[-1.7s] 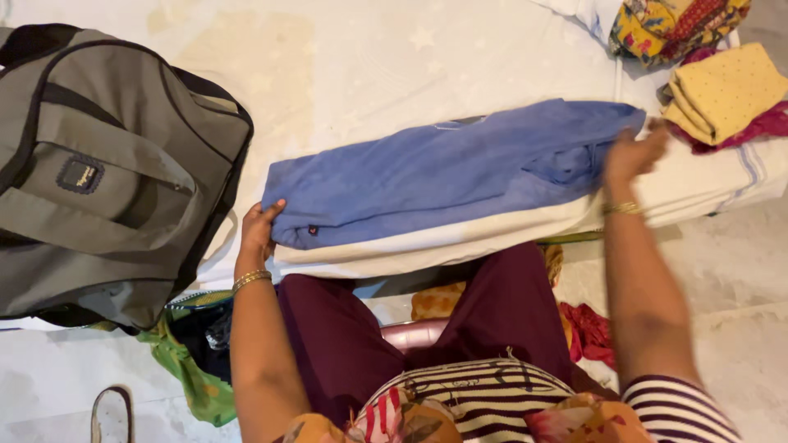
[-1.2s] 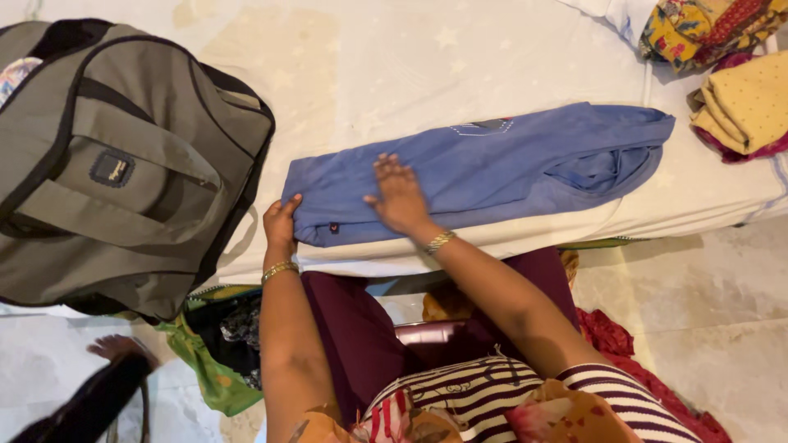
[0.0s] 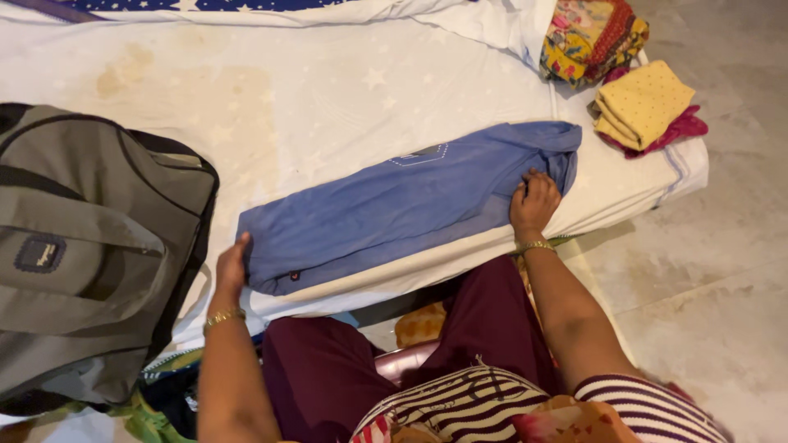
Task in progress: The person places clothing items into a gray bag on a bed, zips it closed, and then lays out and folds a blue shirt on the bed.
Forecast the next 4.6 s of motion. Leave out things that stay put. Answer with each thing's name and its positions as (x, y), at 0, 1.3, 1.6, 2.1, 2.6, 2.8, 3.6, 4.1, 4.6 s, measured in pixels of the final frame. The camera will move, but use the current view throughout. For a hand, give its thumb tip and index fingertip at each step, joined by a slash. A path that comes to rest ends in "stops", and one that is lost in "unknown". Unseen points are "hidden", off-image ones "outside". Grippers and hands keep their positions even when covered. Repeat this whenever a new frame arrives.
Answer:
blue T-shirt: (412, 207) (413, 202) (415, 202) (417, 201) (420, 202) (417, 200) (410, 192) (410, 184) (409, 174)
left hand: (245, 235)/(249, 247) (259, 262)/(250, 263) (257, 269)/(253, 268) (260, 269)/(256, 271) (263, 270)/(256, 275) (261, 262)/(251, 275) (251, 257)/(247, 267) (246, 248)/(258, 255) (246, 246)/(247, 249)
right hand: (520, 186)/(524, 177) (522, 187)/(527, 178) (523, 188)/(526, 179) (526, 187)/(529, 178) (529, 183)/(535, 173) (514, 180)/(532, 165) (472, 208)/(490, 180) (473, 206)/(494, 179) (471, 217)/(493, 187)

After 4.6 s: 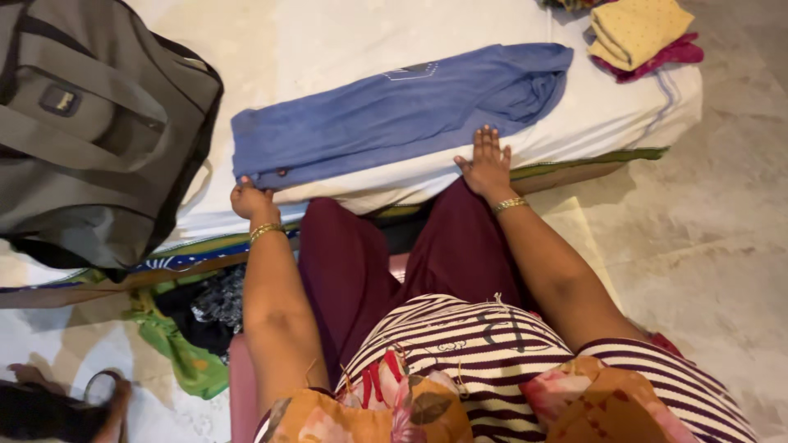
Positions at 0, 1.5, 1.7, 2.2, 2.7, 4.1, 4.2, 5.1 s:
blue T-shirt: (400, 117) (401, 123) (401, 115) (393, 116) (395, 116) (409, 125) (416, 128) (407, 134)
left hand: (243, 175)/(244, 178) (234, 183)/(235, 182) (244, 172)/(235, 175) (233, 175)/(225, 176) (223, 169)/(217, 167) (298, 123)/(296, 121) (332, 122)/(325, 114) (314, 147)/(285, 135)
right hand: (455, 156)/(479, 129) (451, 159)/(454, 150) (433, 162)/(431, 146) (438, 156)/(445, 133) (443, 159)/(449, 133) (377, 143)/(379, 131) (352, 143)/(350, 120) (453, 96)/(480, 77)

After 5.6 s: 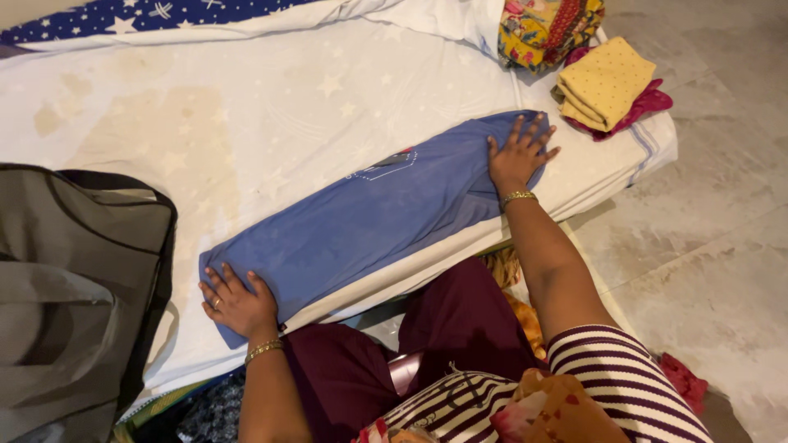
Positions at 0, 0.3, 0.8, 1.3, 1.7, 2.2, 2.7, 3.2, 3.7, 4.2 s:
blue T-shirt: (376, 219) (374, 220) (374, 214) (380, 213) (369, 215) (329, 232) stops
right hand: (488, 137)/(518, 116) (488, 134)/(523, 115) (491, 137)/(519, 121) (512, 128)/(549, 127) (491, 122)/(510, 117) (421, 189)/(436, 167) (455, 185)/(476, 161) (505, 152)/(536, 139) (517, 153)/(544, 164) (520, 134)/(534, 160)

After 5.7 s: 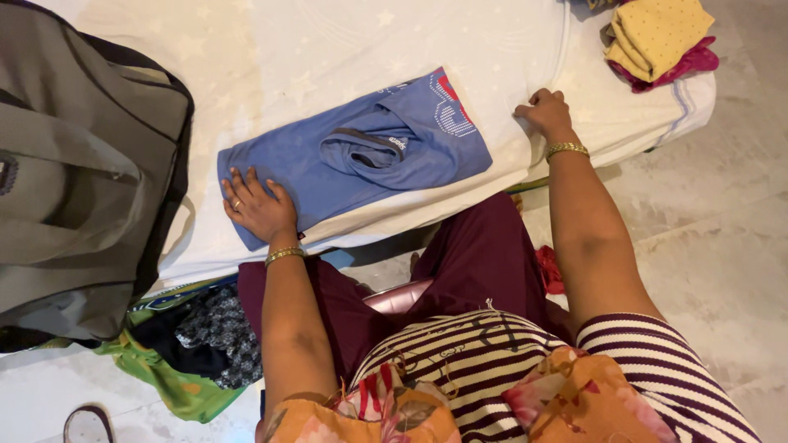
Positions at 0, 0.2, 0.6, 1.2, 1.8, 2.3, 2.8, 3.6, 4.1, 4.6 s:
blue T-shirt: (355, 158) (356, 159) (349, 156) (347, 145) (348, 148) (356, 150) (372, 147) (434, 135) (363, 106) hidden
left hand: (267, 182)/(250, 169) (268, 183)/(251, 170) (265, 181)/(245, 164) (283, 193)/(250, 180) (260, 199)/(223, 205) (263, 197)/(243, 203) (319, 150)/(291, 138) (402, 148)/(355, 144) (362, 78)/(353, 73) unknown
right hand: (515, 114)/(534, 104) (515, 117)/(529, 114) (498, 125)/(526, 107) (483, 146)/(509, 126) (420, 148)/(433, 117) (365, 162)/(365, 128) (415, 154)/(405, 133) (475, 145)/(454, 128) (494, 130)/(459, 121) (509, 134)/(465, 134)

